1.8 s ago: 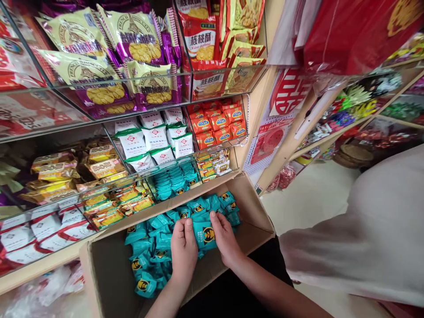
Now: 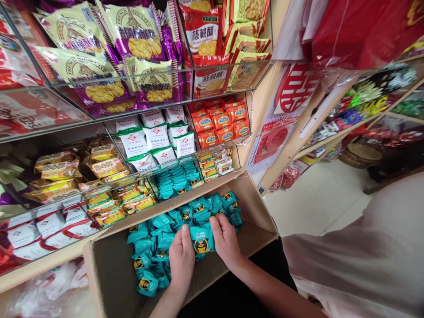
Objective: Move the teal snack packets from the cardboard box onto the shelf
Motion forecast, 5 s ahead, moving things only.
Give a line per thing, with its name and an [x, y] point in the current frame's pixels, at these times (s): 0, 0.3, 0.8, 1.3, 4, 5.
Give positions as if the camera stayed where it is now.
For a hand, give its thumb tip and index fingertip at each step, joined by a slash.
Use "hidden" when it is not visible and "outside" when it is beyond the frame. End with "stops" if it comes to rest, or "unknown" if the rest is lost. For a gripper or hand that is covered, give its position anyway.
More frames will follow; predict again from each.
teal snack packet: [201, 240] [203, 239] [203, 252] [187, 177] hidden hidden
left hand: [189, 228]/[193, 240] [189, 227]/[190, 242] [205, 260]/[210, 238] [186, 180]/[184, 176] unknown
right hand: [213, 219]/[215, 231] [217, 216]/[216, 227] [208, 233]/[214, 243] [229, 230]/[238, 240] [227, 230]/[230, 236] [226, 231]/[230, 237]

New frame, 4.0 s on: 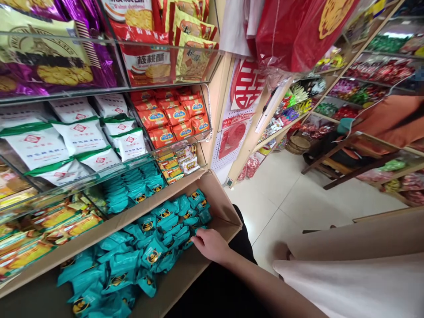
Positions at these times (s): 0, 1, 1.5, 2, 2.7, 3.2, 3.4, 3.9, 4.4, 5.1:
teal snack packet: hidden hidden hidden hidden [157, 260] [155, 278] [152, 279] [141, 270] [142, 265] [149, 263]
right hand: [193, 238]/[197, 242] [192, 239]/[197, 244] [192, 243]/[197, 245] [191, 228]/[193, 223] [163, 262]/[168, 258] [157, 283]/[164, 274] [156, 284]/[163, 274] [155, 247]/[156, 246] [166, 228]/[168, 243] [170, 228]/[174, 244]

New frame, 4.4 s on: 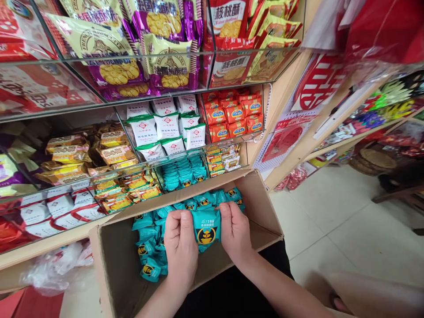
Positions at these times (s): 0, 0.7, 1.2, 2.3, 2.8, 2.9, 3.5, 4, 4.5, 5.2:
teal snack packet: [206, 228] [207, 229] [209, 226] [199, 170] hidden hidden hidden hidden hidden hidden
left hand: [186, 213]/[188, 222] [186, 214]/[189, 222] [190, 211]/[191, 215] [199, 176]/[199, 171] [200, 176]/[201, 171] [201, 176]/[201, 172] [200, 173]/[198, 169] [185, 248]/[187, 242] [195, 240]/[198, 239] [207, 212]/[208, 216]
right hand: [224, 206]/[223, 219] [225, 208]/[226, 222] [227, 206]/[228, 220] [244, 225]/[247, 235] [242, 225]/[244, 235] [241, 225]/[244, 235] [235, 239]/[232, 226] [232, 231]/[226, 222] [238, 226]/[234, 226] [224, 204]/[223, 213]

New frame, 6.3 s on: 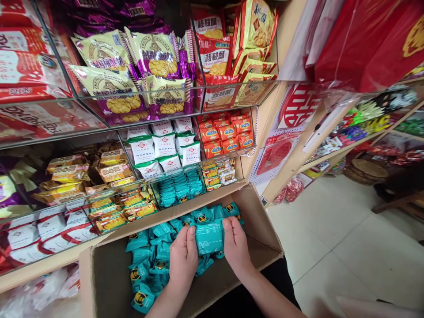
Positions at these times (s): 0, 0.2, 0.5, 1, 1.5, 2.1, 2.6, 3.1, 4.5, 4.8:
teal snack packet: [209, 238] [210, 237] [209, 239] [199, 237] [202, 240] [180, 190] hidden hidden hidden hidden
left hand: [193, 230]/[195, 243] [197, 232]/[197, 244] [197, 230]/[198, 244] [189, 224]/[193, 212] [203, 243]/[200, 223] [183, 194]/[181, 189] [185, 197]/[187, 184] [185, 196]/[186, 183] [176, 284]/[181, 271] [188, 273]/[194, 260]
right hand: [226, 220]/[223, 230] [224, 221]/[222, 232] [223, 220]/[221, 233] [208, 260]/[203, 245] [209, 246]/[212, 244] [231, 254]/[229, 259] [230, 257]/[229, 260] [231, 257]/[230, 259] [225, 252]/[219, 246] [229, 252]/[223, 253]

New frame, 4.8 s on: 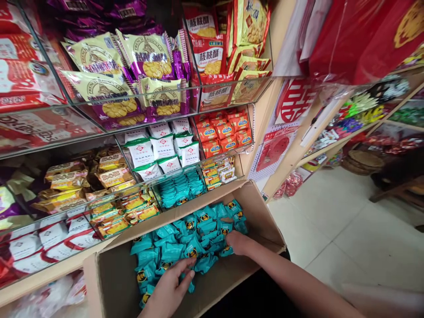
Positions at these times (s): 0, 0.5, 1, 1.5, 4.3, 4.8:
left hand: [195, 272]/[199, 259] [208, 242]/[208, 240] [192, 238]/[203, 236] [198, 241]/[197, 227] unknown
right hand: [233, 249]/[228, 251] [216, 232]/[216, 241] [220, 225]/[220, 241] [218, 253]/[218, 248] [235, 217]/[236, 213] [237, 199]/[235, 203]

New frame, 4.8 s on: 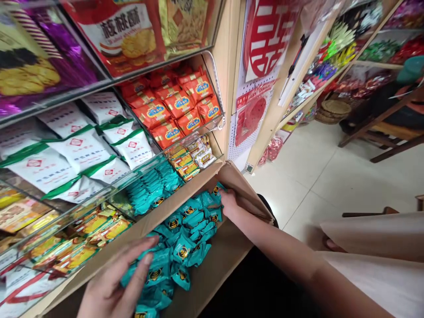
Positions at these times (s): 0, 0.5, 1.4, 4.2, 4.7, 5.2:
teal snack packet: hidden hidden hidden hidden [212, 209] [188, 266]
left hand: [152, 259]/[156, 238] [188, 255]/[196, 247] [176, 262]/[179, 281] unknown
right hand: [216, 187]/[215, 192] [195, 258]/[196, 245] [212, 241]/[208, 255] [219, 194]/[214, 191] [215, 210]/[217, 207] [195, 239]/[202, 251]

